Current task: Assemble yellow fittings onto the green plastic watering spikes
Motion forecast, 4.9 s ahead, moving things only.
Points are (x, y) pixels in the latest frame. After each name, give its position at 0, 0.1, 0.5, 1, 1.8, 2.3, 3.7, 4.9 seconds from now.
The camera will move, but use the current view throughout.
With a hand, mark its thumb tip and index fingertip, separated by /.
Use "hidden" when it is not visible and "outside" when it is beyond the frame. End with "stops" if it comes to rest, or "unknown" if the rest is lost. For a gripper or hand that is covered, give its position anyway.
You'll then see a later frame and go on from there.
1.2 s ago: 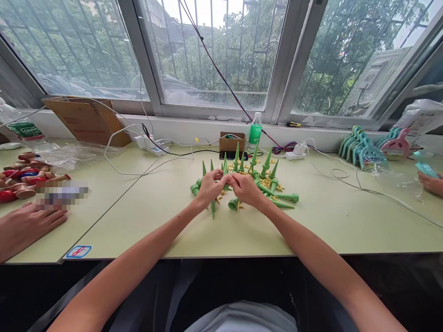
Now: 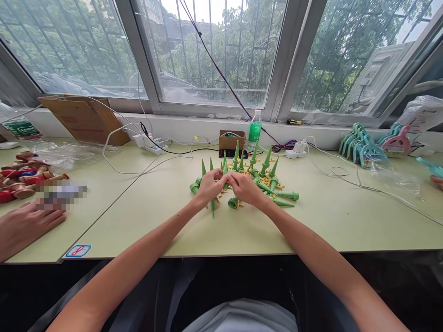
left hand: (229, 176)/(225, 181) (229, 176)/(226, 181) (229, 176)/(225, 181) (230, 174)/(226, 178) (230, 172)/(225, 175) (229, 171)/(225, 175) (235, 176)/(233, 178) (233, 173)/(229, 166)
right hand: (229, 177)/(232, 186) (229, 177)/(231, 187) (229, 177)/(231, 186) (228, 174)/(233, 186) (230, 174)/(232, 180) (229, 173)/(234, 182) (230, 171)/(238, 183) (230, 171)/(235, 178)

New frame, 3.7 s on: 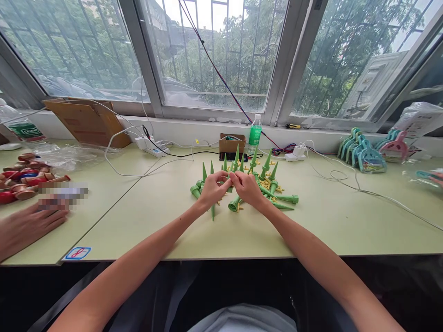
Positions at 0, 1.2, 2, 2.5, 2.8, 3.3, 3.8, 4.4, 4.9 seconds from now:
left hand: (235, 179)/(234, 180) (234, 175)/(229, 169) (233, 176)/(230, 174) stops

